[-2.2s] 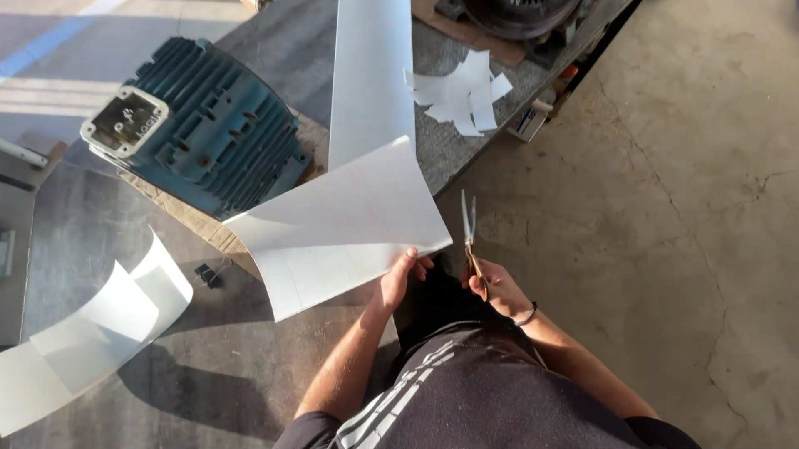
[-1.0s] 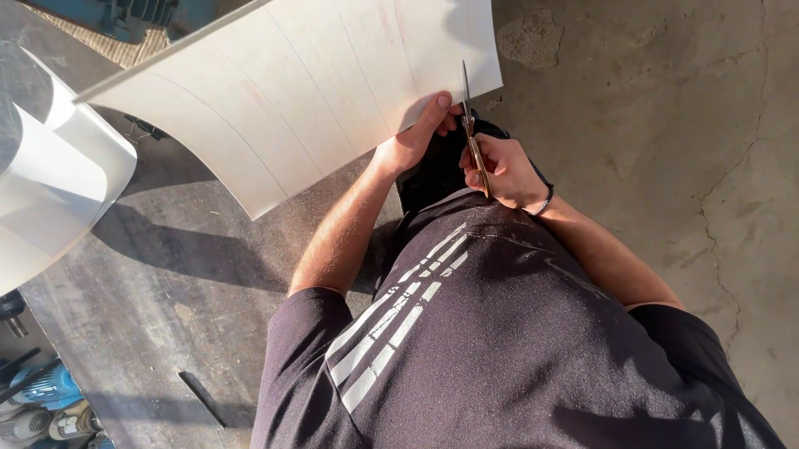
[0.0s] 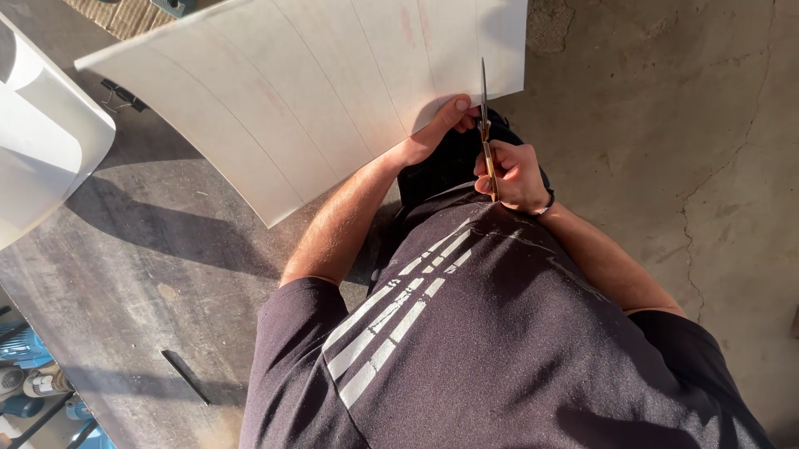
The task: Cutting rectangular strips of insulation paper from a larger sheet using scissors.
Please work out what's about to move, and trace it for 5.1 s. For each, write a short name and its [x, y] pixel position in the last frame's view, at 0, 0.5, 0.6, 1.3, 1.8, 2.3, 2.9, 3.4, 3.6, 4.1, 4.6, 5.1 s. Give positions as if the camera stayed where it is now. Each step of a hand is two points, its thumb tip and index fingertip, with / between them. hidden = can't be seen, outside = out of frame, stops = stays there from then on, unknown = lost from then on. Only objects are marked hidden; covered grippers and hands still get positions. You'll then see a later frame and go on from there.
metal scissors with brass handles: [486, 130] [487, 128] [486, 127] [487, 127] [497, 124] [506, 122] [514, 119] [523, 107] [523, 109] [519, 107] [529, 99] [503, 109]
white insulation paper sheet with pencil lines: [327, 87] [327, 82] [326, 81] [331, 71] [353, 72] [370, 80] [387, 78] [395, 76] [397, 81] [397, 87] [407, 98] [412, 110]
left hand: [470, 98]/[477, 108] [465, 95]/[475, 110] [466, 98]/[473, 111] [471, 101]/[481, 121] [480, 116]/[487, 140] [487, 128]/[494, 155] [493, 141]/[498, 175] [498, 149]/[489, 179] [493, 151]/[482, 183] [497, 157]/[482, 189] [502, 173]/[484, 204] [468, 258]/[465, 236]
right hand: [472, 183]/[482, 176] [472, 187]/[482, 181] [472, 187]/[482, 183] [471, 184]/[484, 187] [479, 178]/[493, 181] [475, 175]/[488, 175] [485, 178]/[493, 177] [503, 169]/[512, 173] [502, 166]/[509, 173] [500, 161]/[514, 174] [505, 156]/[525, 174] [488, 164]/[513, 175]

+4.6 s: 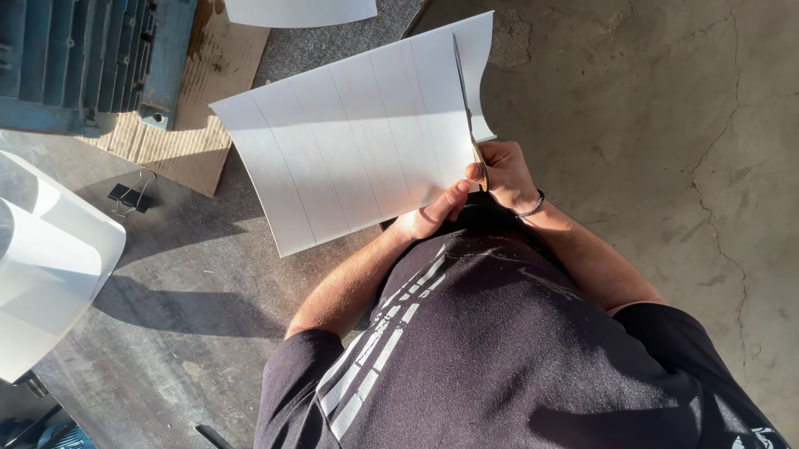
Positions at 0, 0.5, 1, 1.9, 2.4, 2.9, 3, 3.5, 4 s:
metal scissors with brass handles: [468, 115] [449, 129] [417, 150] outside [376, 48] [441, 36] [438, 46] [411, 149] [381, 165]
white insulation paper sheet with pencil lines: [362, 140] [369, 149] [333, 195] [282, 64] [288, 156] [332, 113] [333, 128] [236, 133] [258, 129]
left hand: [464, 186]/[458, 217] [438, 272]/[438, 252] [351, 104]/[348, 111] outside [313, 39]/[313, 38] [383, 218]/[410, 188] [371, 201]/[399, 184] [324, 141]/[351, 143] [354, 141]/[363, 146]
right hand: [459, 170]/[486, 181] [447, 181]/[476, 185] [424, 202]/[452, 188] [367, 17]/[388, 32] [379, 122]/[385, 111] [422, 104]/[441, 101] [420, 111]/[441, 107] [424, 209]/[408, 176] [384, 221]/[393, 200]

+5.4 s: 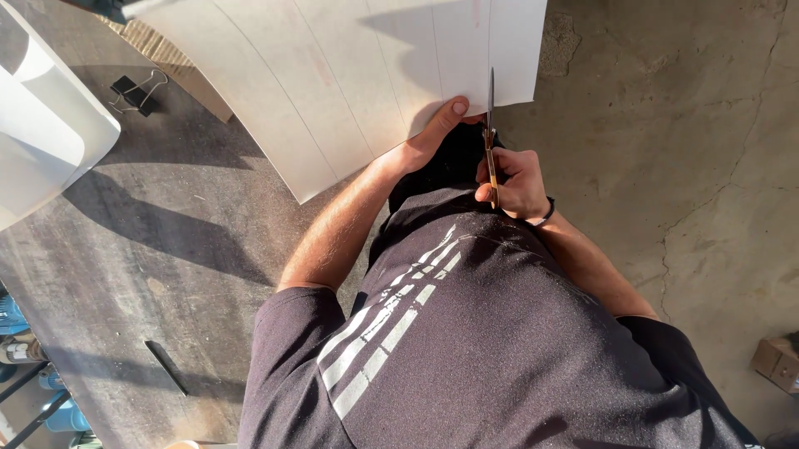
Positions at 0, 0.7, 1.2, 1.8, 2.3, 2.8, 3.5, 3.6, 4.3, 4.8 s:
metal scissors with brass handles: [491, 137] [489, 130] [495, 121] [503, 114] [501, 112] [512, 101] [519, 91] [520, 86] [493, 90] [504, 59]
white insulation paper sheet with pencil lines: [368, 72] [372, 63] [386, 60] [397, 65] [396, 62] [414, 70] [421, 82] [420, 77] [422, 89] [419, 115]
left hand: [461, 104]/[482, 120] [471, 95]/[478, 115] [480, 100]/[481, 129] [479, 121]/[484, 146] [476, 124]/[479, 153] [483, 137]/[485, 167] [486, 154]/[483, 181] [487, 155]/[484, 181] [438, 19]/outside [478, 4]/[457, 27]
right hand: [472, 197]/[483, 187] [471, 192]/[484, 189] [474, 182]/[487, 183] [477, 178]/[490, 177] [473, 171]/[487, 178] [487, 165]/[508, 173] [498, 148]/[517, 164] [497, 147]/[519, 162] [474, 154]/[490, 153] [489, 130]/[479, 100]

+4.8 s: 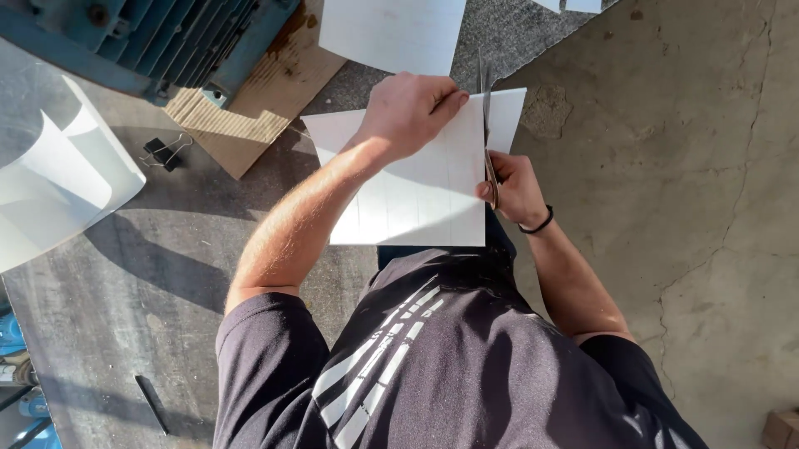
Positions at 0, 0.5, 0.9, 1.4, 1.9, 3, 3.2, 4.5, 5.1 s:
metal scissors with brass handles: [487, 132] [502, 14] [532, 31] [499, 63] [479, 120] [591, 98] [613, 99] [486, 186] [487, 186]
white insulation paper sheet with pencil lines: [412, 175] [424, 81] [398, 115] [398, 152] [409, 202] [453, 124] [471, 118] [411, 108] [420, 111]
left hand: [459, 91]/[444, 108] outside [448, 14]/[436, 33] [474, 108]/[470, 110] [455, 129]/[452, 122] [462, 187]/[462, 188] [474, 182]/[474, 183] [468, 151]/[462, 185] [477, 149]/[474, 168]
right hand: [474, 189]/[469, 165] [509, 54]/[500, 77] [503, 86]/[488, 79] [460, 131]/[473, 124] [449, 174]/[466, 170] [521, 141]/[539, 150] [542, 140]/[556, 150] [469, 237]/[471, 226] [471, 238]/[473, 227]

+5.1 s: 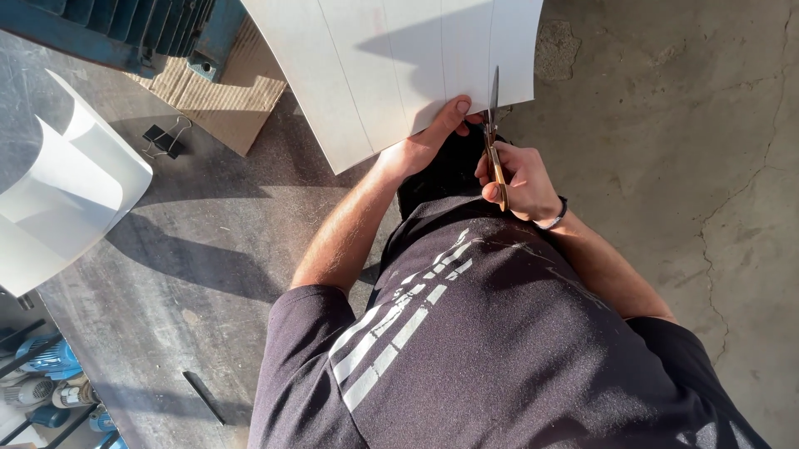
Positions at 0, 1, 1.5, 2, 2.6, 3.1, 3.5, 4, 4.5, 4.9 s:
metal scissors with brass handles: [492, 137] [492, 137] [492, 132] [504, 134] [512, 124] [509, 119] [527, 112] [523, 112] [534, 105] [532, 104]
white insulation paper sheet with pencil lines: [406, 65] [405, 63] [407, 57] [422, 63] [432, 68] [434, 63] [446, 79] [440, 79] [452, 101] [450, 98]
left hand: [476, 98]/[475, 120] [475, 97]/[480, 117] [473, 102]/[481, 117] [479, 123]/[487, 140] [485, 137]/[489, 160] [482, 135]/[487, 158] [491, 154]/[492, 179] [491, 157]/[493, 180] [501, 181]/[498, 203] [497, 181]/[494, 203]
right hand: [481, 198]/[482, 185] [476, 196]/[485, 195] [472, 193]/[487, 197] [482, 190]/[489, 188] [486, 179]/[490, 176] [482, 175]/[490, 183] [495, 165]/[499, 177] [498, 171]/[508, 186] [512, 159]/[529, 178] [504, 158]/[526, 177]

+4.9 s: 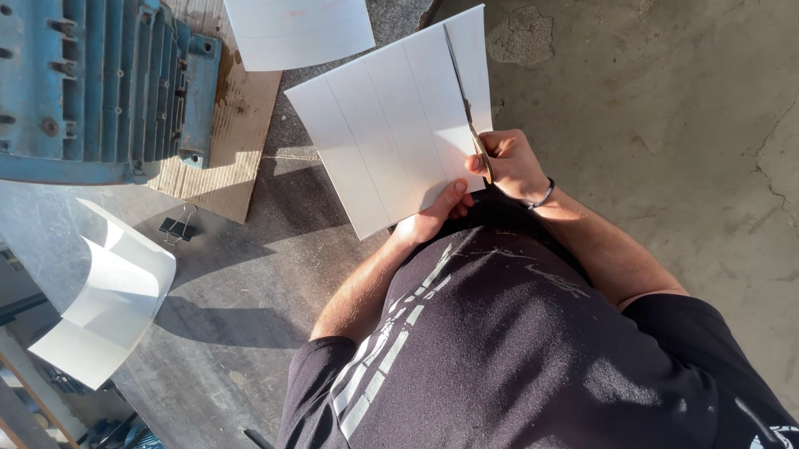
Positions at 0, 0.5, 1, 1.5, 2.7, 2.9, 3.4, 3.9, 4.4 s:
metal scissors with brass handles: [467, 107] [452, 118] [445, 115] outside [440, 78] [469, 69] [503, 86] [430, 179] [406, 184]
white insulation paper sheet with pencil lines: [397, 122] [395, 128] [381, 139] [351, 89] [378, 160] [397, 135] [393, 106] [303, 121] [331, 131]
left hand: [463, 184]/[470, 204] [412, 210]/[413, 188] [375, 52]/[377, 60] outside [372, 90]/[370, 86] [393, 154]/[383, 128] [386, 185]/[406, 174] [352, 145]/[389, 161] [372, 157]/[396, 164]
right hand: [456, 164]/[486, 174] [451, 175]/[479, 175] [455, 168]/[458, 161] [405, 43]/[412, 55] [432, 146]/[450, 145] [441, 132]/[458, 133] [444, 131]/[458, 138] [428, 229]/[429, 205] [405, 234]/[415, 216]

